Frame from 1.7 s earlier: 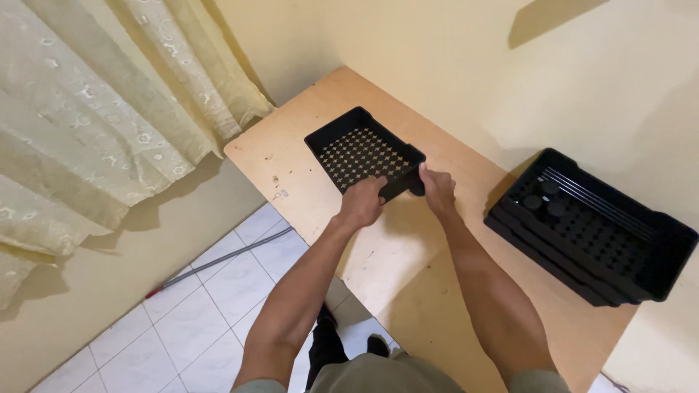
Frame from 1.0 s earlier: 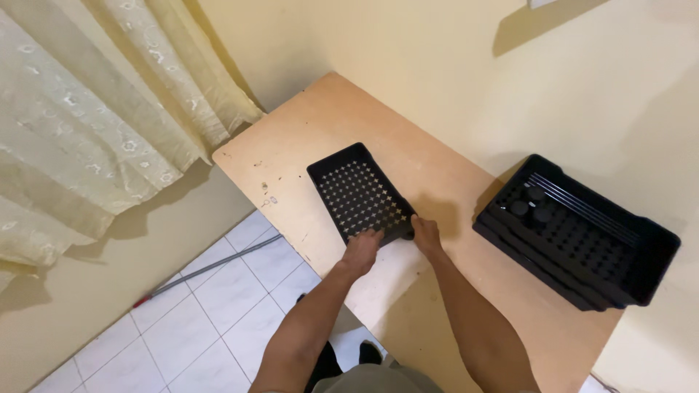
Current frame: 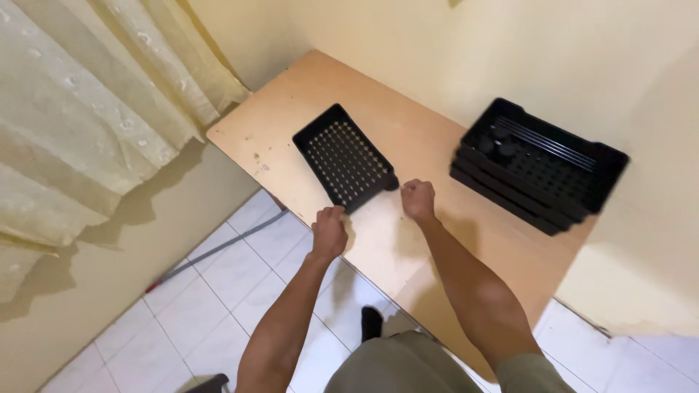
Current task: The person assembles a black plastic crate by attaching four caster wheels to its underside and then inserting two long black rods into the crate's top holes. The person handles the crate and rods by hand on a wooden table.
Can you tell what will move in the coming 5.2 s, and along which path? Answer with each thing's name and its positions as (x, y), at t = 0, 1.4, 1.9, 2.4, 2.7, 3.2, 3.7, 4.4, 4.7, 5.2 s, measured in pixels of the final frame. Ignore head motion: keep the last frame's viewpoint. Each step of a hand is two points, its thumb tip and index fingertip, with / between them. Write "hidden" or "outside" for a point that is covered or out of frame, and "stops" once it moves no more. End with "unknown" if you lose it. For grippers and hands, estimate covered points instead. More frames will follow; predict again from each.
black caster wheel: (507, 150) (507, 150) (507, 150) (501, 157) (511, 154) (520, 171) (469, 220) (325, 276) (293, 264) (257, 222)
left hand: (339, 224)/(343, 209) (487, 204)/(487, 201) (495, 177)/(490, 172) (491, 182)/(490, 174) (492, 180)/(487, 173) (526, 181)/(509, 158) (481, 229)/(463, 211) (330, 265)/(325, 260) (300, 254)/(299, 253) (260, 213)/(261, 213)
right hand: (404, 187)/(407, 188) (541, 201)/(537, 201) (515, 168)/(519, 158) (492, 167)/(500, 151) (500, 161)/(509, 150) (513, 171)/(513, 165) (481, 206)/(473, 212) (393, 239)/(395, 244) (362, 215)/(366, 215) (330, 212)/(341, 195)

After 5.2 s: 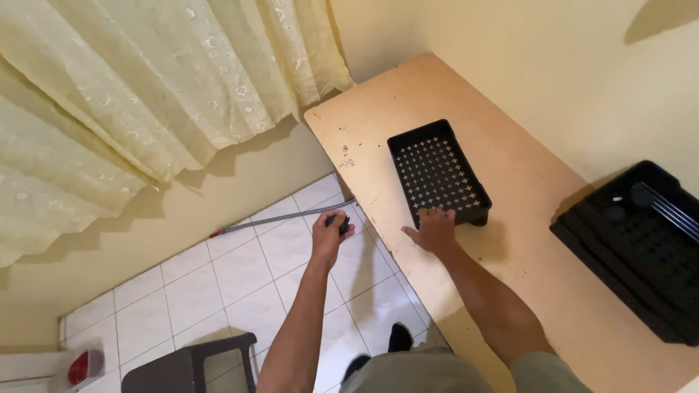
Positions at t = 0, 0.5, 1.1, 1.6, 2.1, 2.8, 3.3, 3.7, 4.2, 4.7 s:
black perforated plastic crate: (438, 175) (438, 168) (440, 153) (456, 161) (446, 160) stops
black caster wheel: (337, 223) (346, 200) (373, 182) (431, 199) (461, 199) (455, 200) (459, 198) stops
left hand: (342, 214)/(342, 214) (353, 194)/(354, 195) (378, 174)/(378, 177) (440, 211)/(436, 197) (461, 217)/(455, 196) (460, 212)/(451, 188) stops
right hand: (406, 230)/(423, 215) (416, 212)/(419, 210) (456, 172)/(454, 179) (473, 180)/(473, 186) (473, 182)/(468, 189) (472, 182)/(469, 192) stops

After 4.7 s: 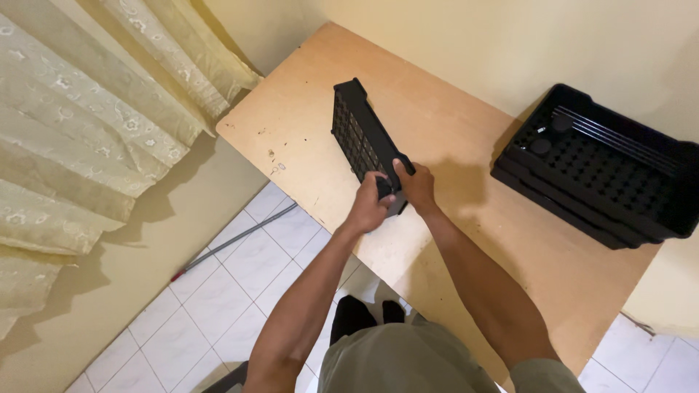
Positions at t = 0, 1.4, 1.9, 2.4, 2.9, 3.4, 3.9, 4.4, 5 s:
black perforated plastic crate: (368, 142) (354, 176) (349, 192) (344, 183) (364, 167) (362, 170) (365, 137) (362, 137) (368, 136)
black caster wheel: (383, 187) (404, 199) (419, 202) (409, 160) (399, 124) (392, 130) (393, 140) (390, 145) (395, 145)
left hand: (392, 198)/(383, 178) (356, 189)/(351, 178) (380, 171)/(376, 173) (358, 153)/(356, 164) (342, 132)/(361, 141) (358, 110)/(365, 125) (365, 121)/(370, 133) (371, 117)/(364, 131) (377, 118)/(371, 129)
right hand: (395, 161)/(404, 175) (399, 129)/(401, 154) (409, 121)/(402, 155) (428, 128)/(414, 134) (407, 105)/(397, 112) (397, 109)/(388, 118) (398, 116)/(389, 130) (397, 121)/(386, 141) (404, 118)/(393, 139)

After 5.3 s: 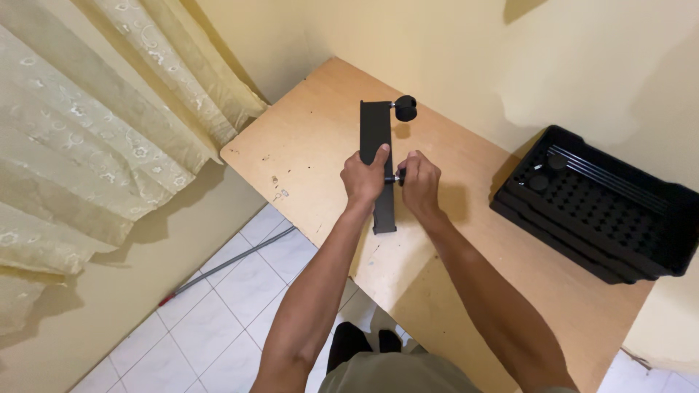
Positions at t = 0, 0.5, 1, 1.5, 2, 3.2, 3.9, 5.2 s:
black perforated plastic crate: (379, 166) (376, 167) (376, 165) (378, 171) (378, 174) (387, 207) (384, 211) (381, 207)
black caster wheel: (403, 176) (403, 175) (400, 174) (401, 181) (409, 181) (360, 161) (373, 134) hidden
left hand: (386, 146)/(379, 159) (385, 148)/(378, 160) (382, 148)/(374, 160) (387, 147)/(379, 159) (385, 152)/(380, 160) (328, 163)/(339, 163) (375, 165)/(370, 163) (356, 242)/(343, 228)
right hand: (415, 153)/(403, 168) (408, 151)/(400, 169) (409, 150)/(400, 169) (410, 158)/(403, 172) (433, 157)/(410, 167) (436, 221)/(427, 233) (423, 238)/(411, 259) (431, 229)/(426, 215)

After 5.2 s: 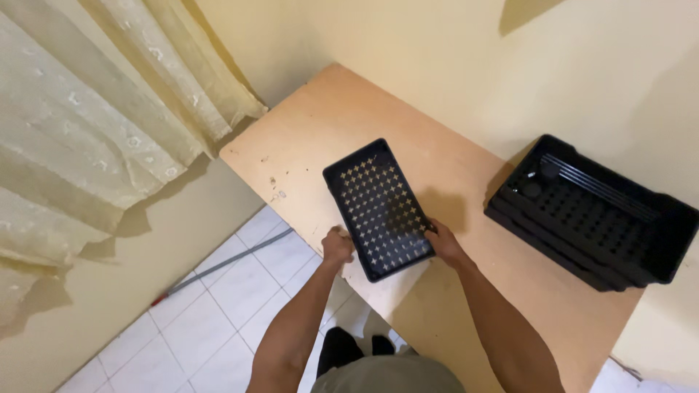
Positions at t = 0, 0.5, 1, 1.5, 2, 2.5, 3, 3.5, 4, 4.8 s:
black caster wheel: (531, 189) (531, 189) (531, 189) (531, 189) (531, 189) (531, 189) (531, 189) (533, 180) (535, 179) (516, 238)
left hand: (353, 244)/(340, 230) (349, 236)/(351, 227) (343, 233)/(338, 219) (383, 273)/(381, 263) (414, 305)/(411, 298) (479, 255)/(472, 243) (526, 213)/(508, 193) (536, 197)/(523, 179) (536, 198)/(525, 176) (512, 227)/(513, 223)
right hand: (427, 233)/(423, 219) (421, 230)/(417, 221) (436, 225)/(444, 210) (500, 294)/(499, 290) (533, 327)/(530, 322) (561, 276)/(559, 271) (571, 216)/(568, 211) (549, 213)/(542, 208) (553, 211)/(548, 208) (539, 233)/(534, 225)

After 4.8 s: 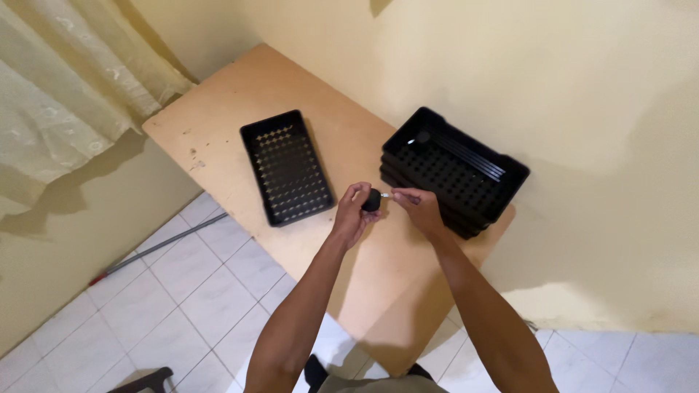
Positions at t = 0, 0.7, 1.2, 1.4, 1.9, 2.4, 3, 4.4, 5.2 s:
black perforated plastic crate: (287, 168) (287, 168) (287, 168) (287, 168) (276, 167) (241, 143) (258, 181) (260, 168) (256, 167)
black caster wheel: hidden hidden hidden hidden hidden hidden (245, 247) (254, 223) (250, 217)
black caster wheel: (371, 200) (263, 267) (229, 248) (208, 228) (191, 210) (169, 169) (165, 161) (197, 138) (196, 133)
left hand: (365, 189)/(371, 187) (265, 256)/(273, 253) (231, 237)/(239, 239) (208, 217)/(216, 217) (192, 200)/(197, 200) (171, 158)/(178, 160) (171, 149)/(177, 148) (209, 134)/(206, 128) (211, 135)/(199, 122)
right hand: (396, 197)/(394, 191) (285, 252)/(286, 250) (274, 229)/(279, 226) (275, 235)/(281, 215) (264, 223)/(265, 219) (200, 166)/(207, 156) (214, 126)/(231, 122) (218, 104)/(234, 115) (215, 102)/(229, 115)

